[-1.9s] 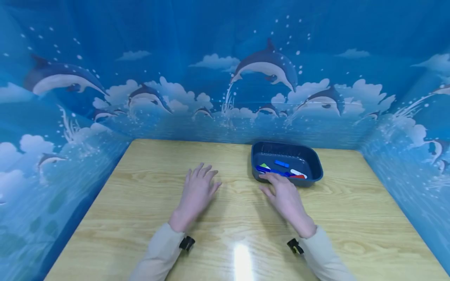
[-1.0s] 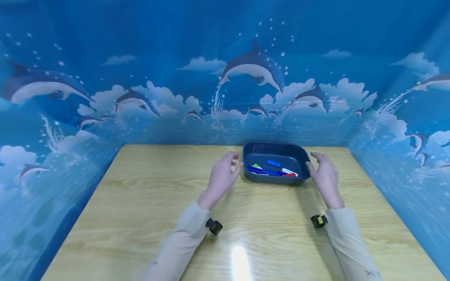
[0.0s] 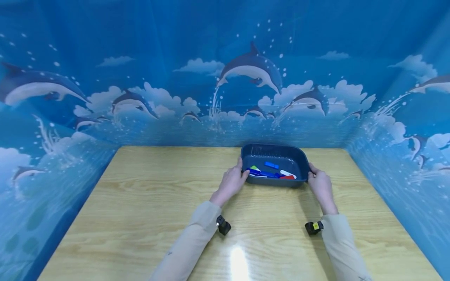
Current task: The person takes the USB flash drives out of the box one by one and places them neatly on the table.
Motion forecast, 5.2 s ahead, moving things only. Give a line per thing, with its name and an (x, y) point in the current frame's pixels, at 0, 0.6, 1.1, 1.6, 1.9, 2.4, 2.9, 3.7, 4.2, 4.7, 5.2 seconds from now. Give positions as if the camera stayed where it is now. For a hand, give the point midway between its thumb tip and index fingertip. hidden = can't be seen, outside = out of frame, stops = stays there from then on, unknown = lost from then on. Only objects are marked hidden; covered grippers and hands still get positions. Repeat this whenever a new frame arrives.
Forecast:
dark blue plastic box: (275, 165) (267, 165) (258, 165) (249, 165) (242, 165) (233, 164) (232, 164) (231, 170) (230, 175) stops
left hand: (244, 163) (235, 164) (226, 164) (217, 165) (210, 165) (200, 165) (199, 164) (197, 172) (196, 177) stops
right hand: (310, 168) (302, 168) (293, 168) (284, 167) (276, 167) (267, 165) (265, 164) (265, 172) (266, 176) (259, 179) (247, 195)

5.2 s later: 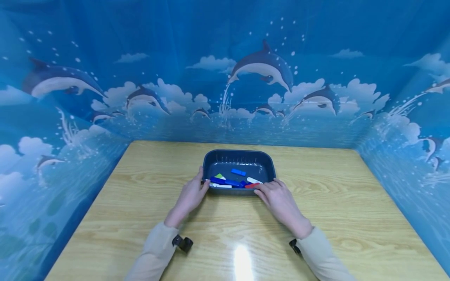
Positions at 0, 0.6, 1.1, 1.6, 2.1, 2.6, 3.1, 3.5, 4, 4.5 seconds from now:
dark blue USB flash drive: (217, 180) (217, 180) (220, 181) (223, 181) (224, 174) (202, 183) (188, 208) (187, 209) stops
left hand: (204, 173) (215, 164) (224, 179) (220, 179) (227, 174) (204, 179) (189, 203) (189, 204) (188, 198) (204, 175)

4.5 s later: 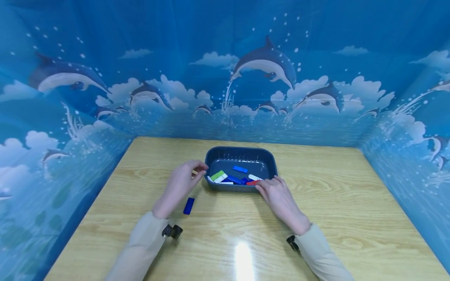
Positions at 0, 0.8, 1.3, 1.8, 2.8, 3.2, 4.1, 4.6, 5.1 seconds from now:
white USB flash drive: (211, 180) hidden hidden (225, 173) (201, 182) (200, 201) (197, 207) stops
left hand: (206, 172) (215, 178) (217, 176) (225, 175) (204, 178) (203, 198) (200, 201) (204, 172) (224, 165)

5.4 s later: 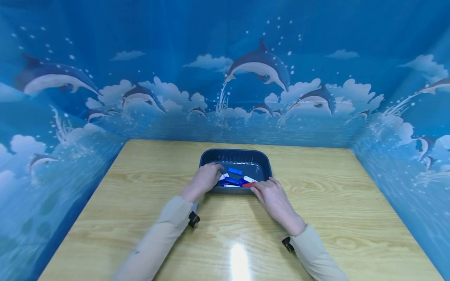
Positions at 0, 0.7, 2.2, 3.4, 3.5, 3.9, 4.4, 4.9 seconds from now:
green USB flash drive: (215, 177) (219, 180) (205, 204) (201, 211) stops
left hand: (222, 172) (217, 181) (210, 199) (207, 209) (206, 204) (208, 180) (224, 176) (222, 181)

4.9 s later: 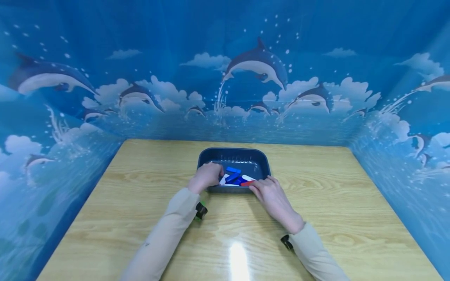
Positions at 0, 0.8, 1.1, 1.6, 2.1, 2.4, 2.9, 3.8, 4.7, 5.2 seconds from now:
red USB flash drive: hidden (228, 179) (226, 175) (222, 168) (215, 197) (212, 210) stops
left hand: (221, 181) (223, 183) (224, 178) (224, 166) (218, 194) (216, 206) (214, 210) (216, 167) (233, 179) (231, 179)

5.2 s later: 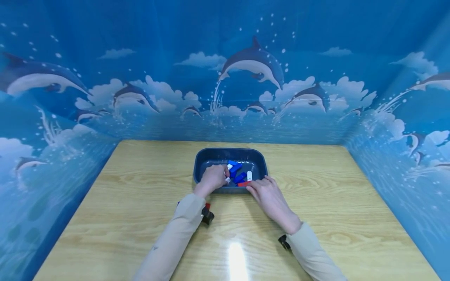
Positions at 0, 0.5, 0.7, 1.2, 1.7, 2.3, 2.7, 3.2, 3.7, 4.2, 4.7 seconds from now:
white USB flash drive: (228, 180) (224, 172) (223, 178) (218, 208) (216, 213) stops
left hand: (228, 179) (228, 166) (226, 172) (222, 202) (219, 208) (219, 196) (221, 168) (229, 166) (229, 170) (224, 171) (223, 176)

